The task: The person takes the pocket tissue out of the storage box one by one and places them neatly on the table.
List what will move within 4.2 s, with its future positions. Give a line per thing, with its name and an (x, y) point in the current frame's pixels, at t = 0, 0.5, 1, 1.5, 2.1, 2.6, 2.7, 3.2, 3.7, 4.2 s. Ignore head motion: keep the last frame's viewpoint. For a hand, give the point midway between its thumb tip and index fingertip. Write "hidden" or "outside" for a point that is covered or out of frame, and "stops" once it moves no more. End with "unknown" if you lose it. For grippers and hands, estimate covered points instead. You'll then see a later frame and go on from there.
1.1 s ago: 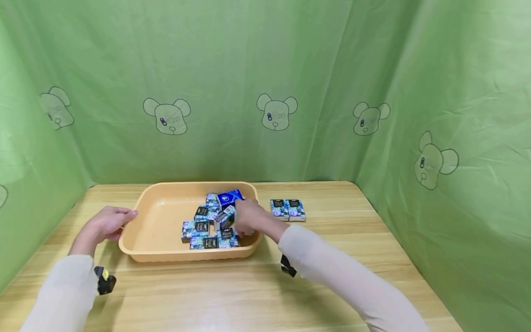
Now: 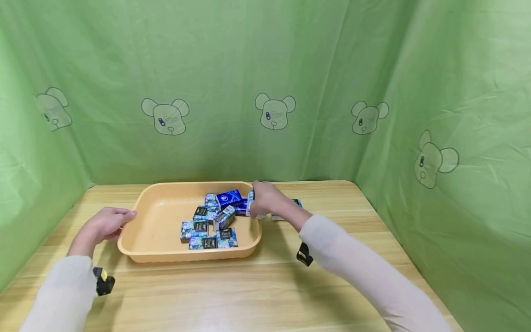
blue floral tissue pack with black label: (251, 203) (271, 194) (294, 192) (308, 200) (310, 213) stops
right hand: (267, 202) (285, 194) (309, 190) (322, 198) (324, 208) (324, 209) (324, 210) (324, 208) (328, 207) (326, 211)

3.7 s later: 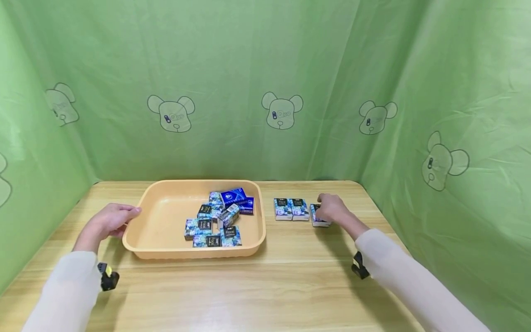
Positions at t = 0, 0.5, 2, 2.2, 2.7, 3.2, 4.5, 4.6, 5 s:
right hand: (333, 207) (331, 211) (328, 208) (328, 208) (328, 208) (328, 208) (309, 194) (305, 193) (286, 193)

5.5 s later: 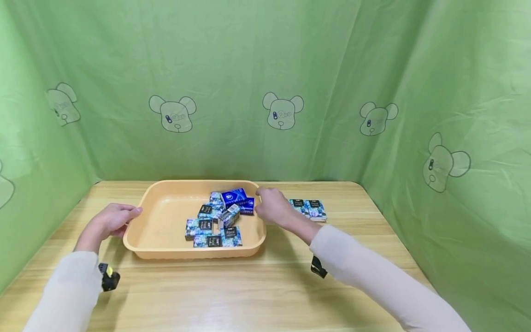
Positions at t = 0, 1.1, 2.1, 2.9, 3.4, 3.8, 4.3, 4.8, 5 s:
blue floral tissue pack with black label: (231, 236) (231, 236) (230, 235) (230, 233) (231, 233) (231, 232) (232, 231) (236, 227) (239, 224)
right hand: (270, 199) (248, 221) (240, 237) (244, 235) (243, 234) (244, 235) (247, 234) (247, 227) (249, 220)

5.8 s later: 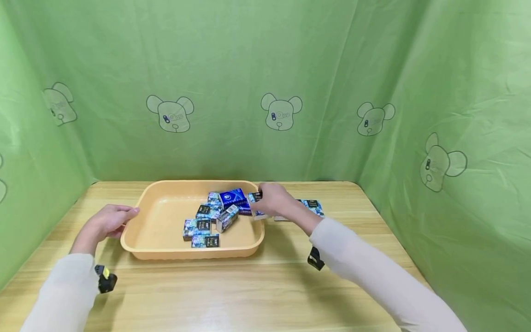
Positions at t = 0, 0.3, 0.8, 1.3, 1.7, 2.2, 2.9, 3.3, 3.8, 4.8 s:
blue floral tissue pack with black label: (257, 206) (272, 196) (298, 193) (321, 199) (328, 203) (331, 210) stops
right hand: (269, 202) (284, 191) (311, 187) (332, 198) (339, 203) (341, 208) (344, 213) (347, 208) stops

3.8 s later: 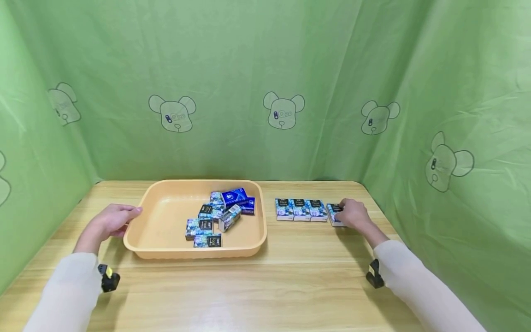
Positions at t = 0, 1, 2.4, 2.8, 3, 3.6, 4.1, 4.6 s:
right hand: (351, 210) (347, 209) (346, 207) (346, 207) (346, 207) (346, 203) (334, 195) (317, 192)

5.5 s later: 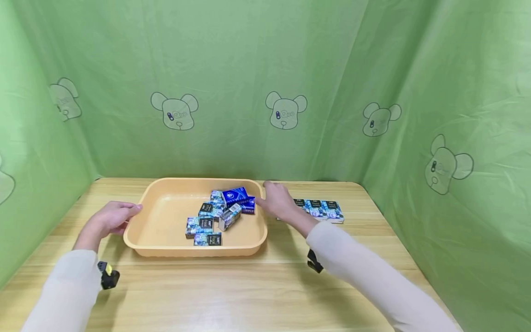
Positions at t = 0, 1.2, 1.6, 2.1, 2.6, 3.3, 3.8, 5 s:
blue floral tissue pack with black label: (230, 217) (228, 217) (229, 220) (235, 225) (234, 226) (234, 224) (234, 224) (247, 198)
right hand: (272, 191) (241, 212) (245, 213) (253, 216) (249, 214) (246, 229) (247, 232) (263, 198)

